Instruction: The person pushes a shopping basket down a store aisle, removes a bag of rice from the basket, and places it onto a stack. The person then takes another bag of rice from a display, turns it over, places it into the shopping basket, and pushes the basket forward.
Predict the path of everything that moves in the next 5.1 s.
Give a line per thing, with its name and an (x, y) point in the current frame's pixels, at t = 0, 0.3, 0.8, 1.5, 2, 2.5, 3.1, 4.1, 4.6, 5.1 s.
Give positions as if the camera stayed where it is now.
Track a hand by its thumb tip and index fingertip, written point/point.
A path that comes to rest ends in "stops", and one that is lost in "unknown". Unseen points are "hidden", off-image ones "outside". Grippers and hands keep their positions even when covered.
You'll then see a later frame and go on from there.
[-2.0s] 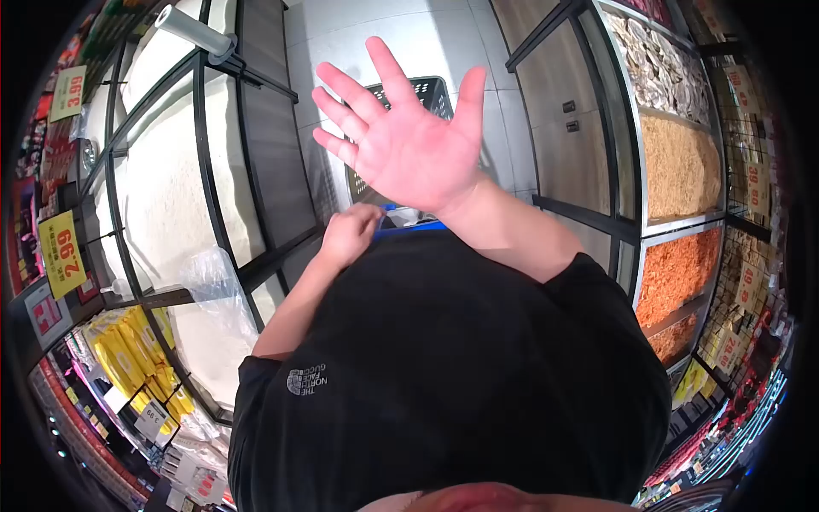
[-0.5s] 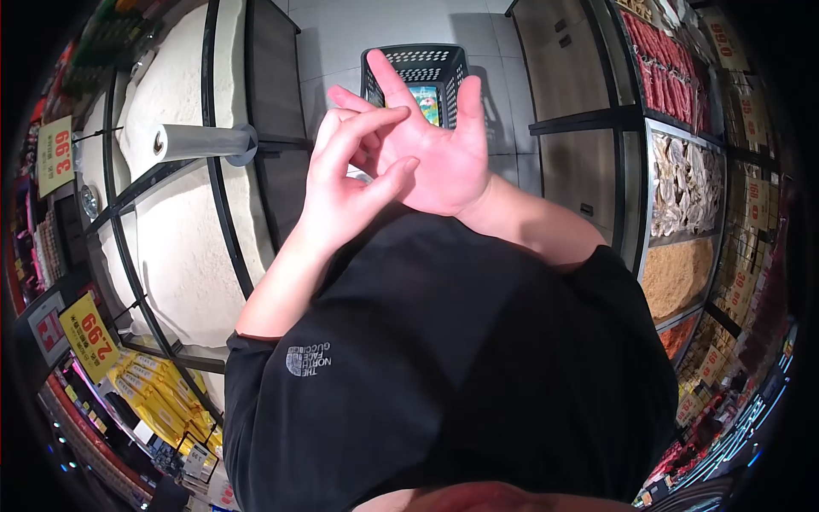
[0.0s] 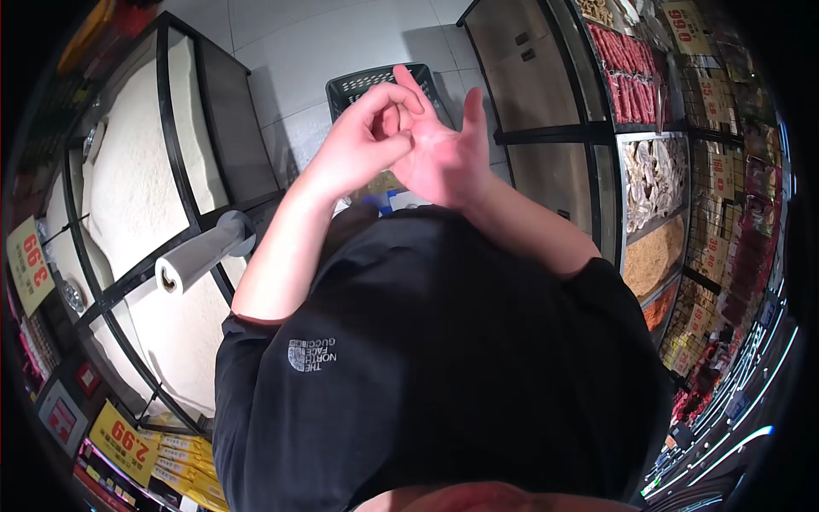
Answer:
dark shopping basket with blue handle: (365, 92) (386, 103) (389, 29) outside outside outside outside outside (124, 11) (96, 43)
left hand: (408, 145)/(417, 112) (358, 123)/(360, 109) (387, 105)/(381, 99) outside/(370, 3) outside outside outside outside outside (117, 21)/(118, 24)
right hand: (480, 88)/(393, 74) (434, 164)/(430, 134) (415, 99)/(427, 95) outside outside outside outside outside outside (119, 13)/(120, 15)

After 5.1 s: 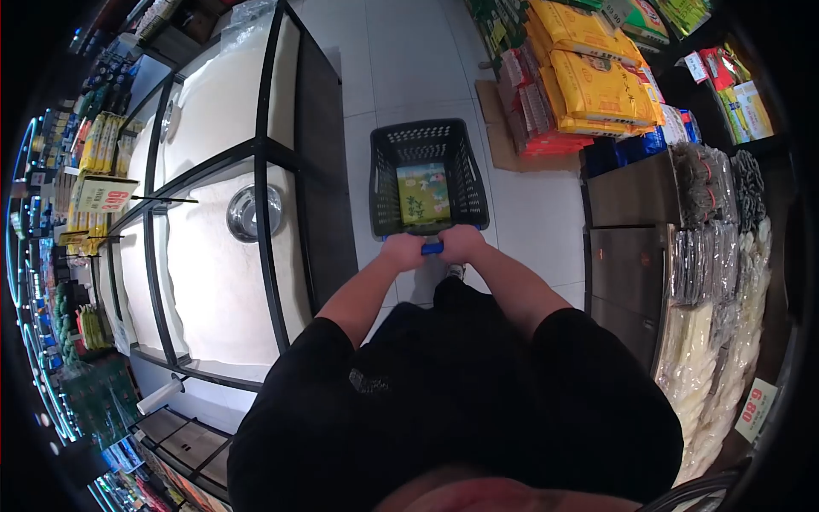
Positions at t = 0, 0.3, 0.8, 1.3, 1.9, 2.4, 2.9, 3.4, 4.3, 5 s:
dark shopping basket with blue handle: (427, 178) (412, 138) (377, 83) (376, 49) (368, 5) outside outside outside outside outside
left hand: (421, 256)/(418, 253) (419, 205)/(416, 204) (403, 130)/(405, 132) (390, 89)/(391, 92) outside outside outside outside outside outside
right hand: (444, 255)/(448, 249) (440, 203)/(445, 198) (425, 126)/(423, 121) (412, 87)/(411, 84) (399, 31)/(399, 33) (371, 4)/(376, 3) outside outside outside outside

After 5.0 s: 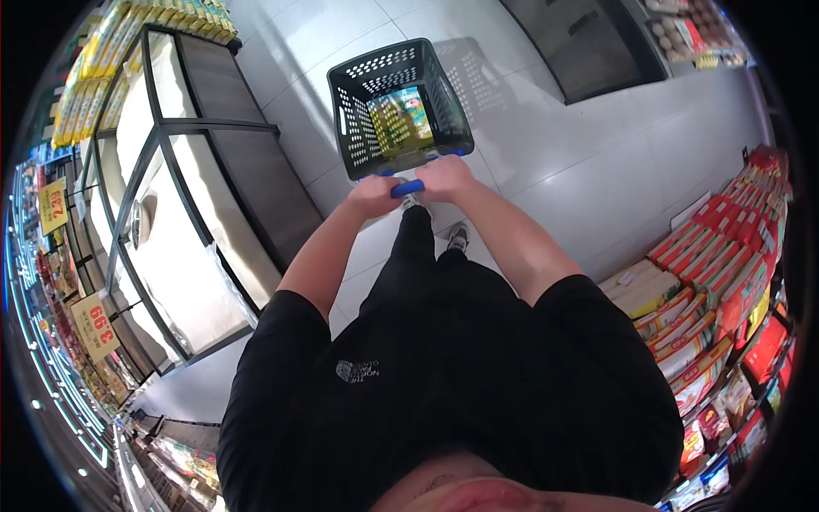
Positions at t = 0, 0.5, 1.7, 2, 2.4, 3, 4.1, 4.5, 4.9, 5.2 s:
dark shopping basket with blue handle: (399, 110) (338, 37) outside outside outside outside outside outside outside outside
left hand: (399, 198)/(395, 193) (371, 94)/(368, 95) outside outside outside outside outside outside outside outside
right hand: (426, 187)/(431, 184) (391, 79)/(400, 77) outside outside outside outside outside outside outside outside

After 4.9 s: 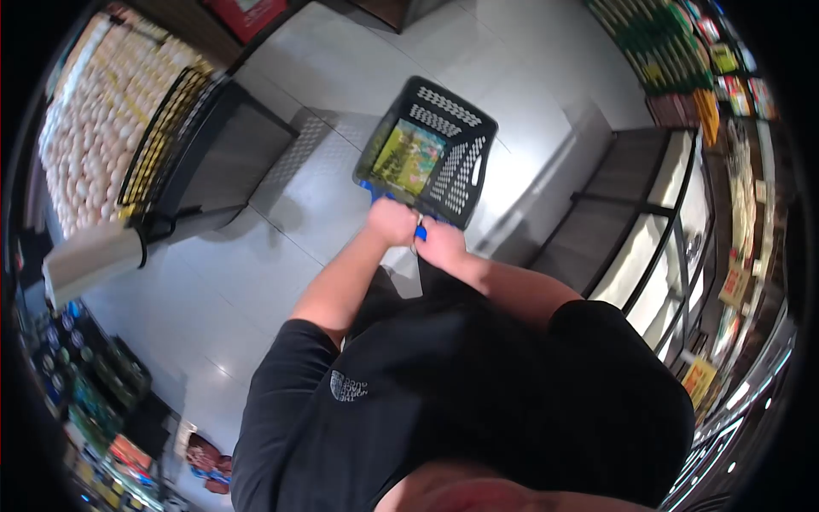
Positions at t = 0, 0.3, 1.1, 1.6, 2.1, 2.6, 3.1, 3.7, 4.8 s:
dark shopping basket with blue handle: (426, 151) (475, 112) (535, 35) (583, 36) (617, 33) (639, 40) (661, 52) (677, 67) (701, 115)
left hand: (410, 229)/(404, 224) (428, 170)/(422, 165) (503, 51)/(497, 54) (552, 34)/(545, 34) (599, 31)/(594, 31) (625, 33)/(619, 33) (647, 40)/(642, 38) (667, 53)/(663, 53) (695, 98)/(692, 98)
right hand: (421, 234)/(427, 228) (443, 180)/(446, 177) (514, 57)/(513, 65) (559, 40)/(555, 47) (605, 35)/(601, 40) (628, 38)/(626, 41) (651, 44)/(648, 45) (668, 57)/(666, 59) (695, 100)/(694, 105)

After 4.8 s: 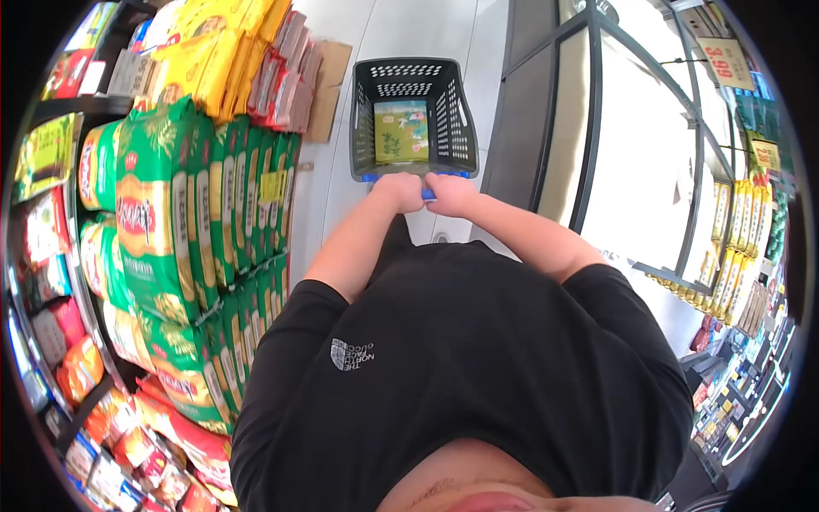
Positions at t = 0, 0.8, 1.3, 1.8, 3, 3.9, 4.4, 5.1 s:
dark shopping basket with blue handle: (412, 120) outside outside outside outside outside outside outside
left hand: (414, 199)/(409, 196) (405, 28)/(403, 33) outside outside outside outside outside outside

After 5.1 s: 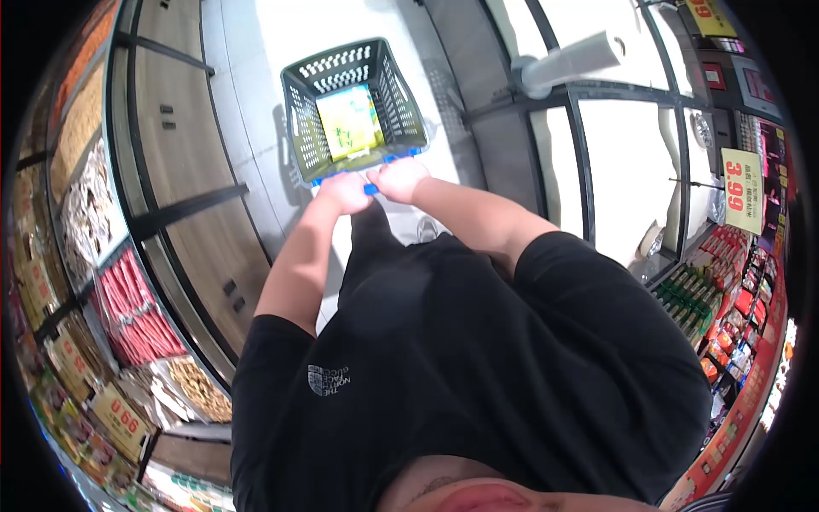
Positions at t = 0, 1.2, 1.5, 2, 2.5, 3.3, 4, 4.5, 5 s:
dark shopping basket with blue handle: (353, 113) outside outside outside outside hidden hidden hidden hidden
left hand: (366, 196)/(361, 196) (321, 8)/(315, 15) outside outside outside outside unknown
right hand: (383, 186)/(382, 180) (333, 4)/(336, 2) outside outside outside outside unknown

